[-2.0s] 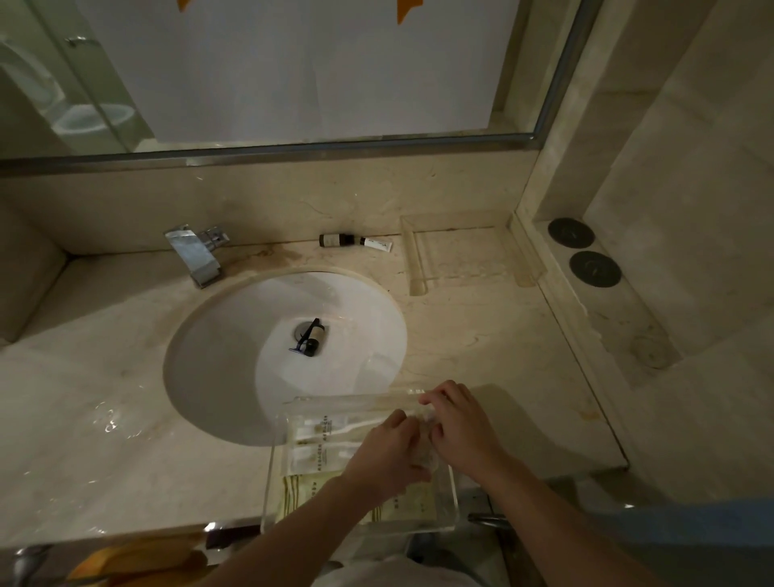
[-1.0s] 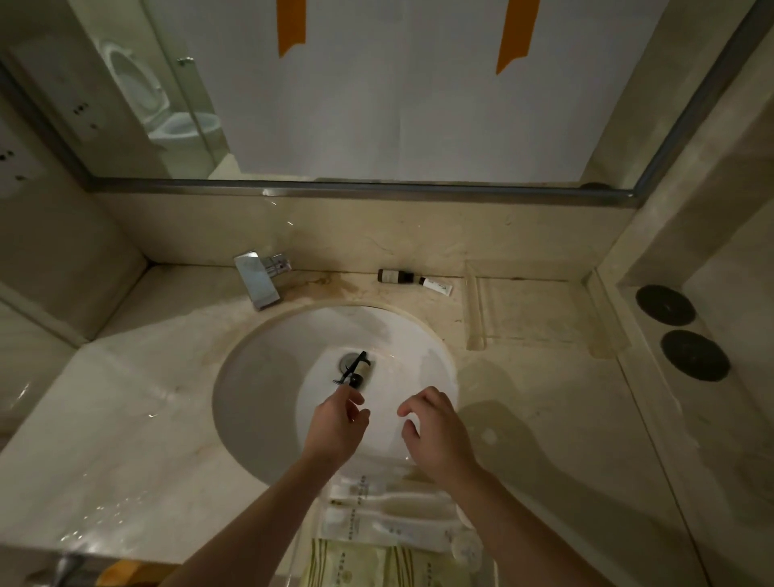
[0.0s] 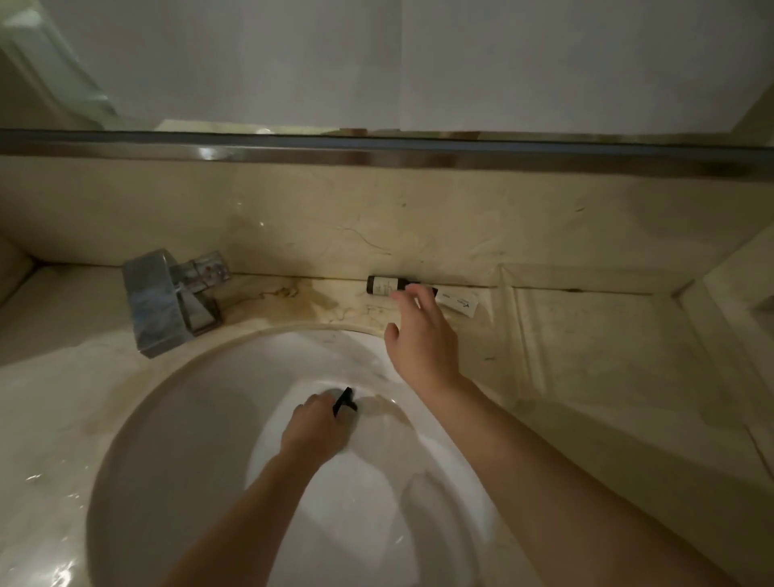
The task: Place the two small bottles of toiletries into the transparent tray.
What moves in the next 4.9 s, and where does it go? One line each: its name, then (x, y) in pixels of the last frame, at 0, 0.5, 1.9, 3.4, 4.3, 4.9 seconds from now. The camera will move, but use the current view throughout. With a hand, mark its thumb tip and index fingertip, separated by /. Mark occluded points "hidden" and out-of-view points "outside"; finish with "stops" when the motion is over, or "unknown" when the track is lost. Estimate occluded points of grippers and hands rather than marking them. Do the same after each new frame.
small dark toiletry bottle: (388, 286) (390, 291) outside outside outside outside
left hand: (348, 404)/(337, 410) (350, 425)/(339, 404) outside outside outside outside/(287, 586)
right hand: (396, 322)/(394, 292) (406, 305)/(405, 287) outside/(474, 581) outside outside outside

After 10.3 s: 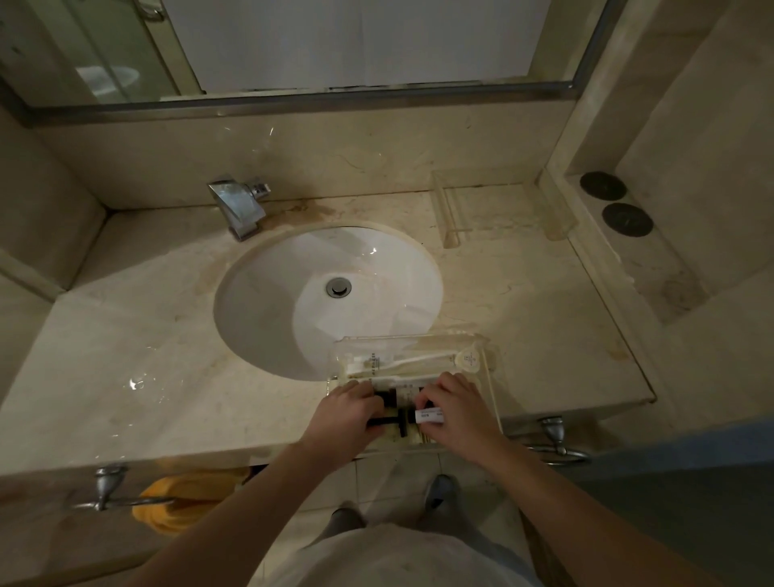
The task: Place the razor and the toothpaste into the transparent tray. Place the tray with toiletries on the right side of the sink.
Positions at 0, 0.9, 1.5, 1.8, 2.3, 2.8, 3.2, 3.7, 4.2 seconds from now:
transparent toiletry tray: (411, 392) (408, 396) (438, 357) (471, 327) (502, 296) (499, 276) (498, 263) (497, 261) (492, 231)
small dark toiletry bottle: (383, 398) (362, 397) (403, 349) (444, 312) (486, 272) (486, 250) (484, 238) (483, 239) (480, 208)
small dark toiletry bottle: hidden (414, 397) (449, 353) (486, 320) (521, 281) (518, 260) (516, 246) (515, 246) (509, 215)
black razor: (387, 421) (372, 422) (410, 375) (450, 338) (490, 297) (487, 274) (488, 260) (486, 260) (482, 228)
small white toothpaste tube: (427, 415) (432, 411) (469, 365) (505, 330) (539, 290) (533, 268) (532, 252) (532, 252) (524, 221)
left hand: (380, 435)/(375, 421) (332, 376)/(332, 391) (371, 331)/(376, 342) (414, 297)/(417, 309) (454, 264)/(458, 274) (452, 245)/(456, 257) (449, 251)/(449, 253) (457, 264)/(459, 277) (455, 235)/(453, 243)
right hand: (421, 423)/(420, 407) (480, 363)/(483, 369) (517, 327)/(512, 338) (548, 301)/(544, 307) (569, 265)/(580, 267) (563, 251)/(569, 249) (554, 241)/(565, 233) (560, 261)/(578, 264) (552, 238)/(570, 243)

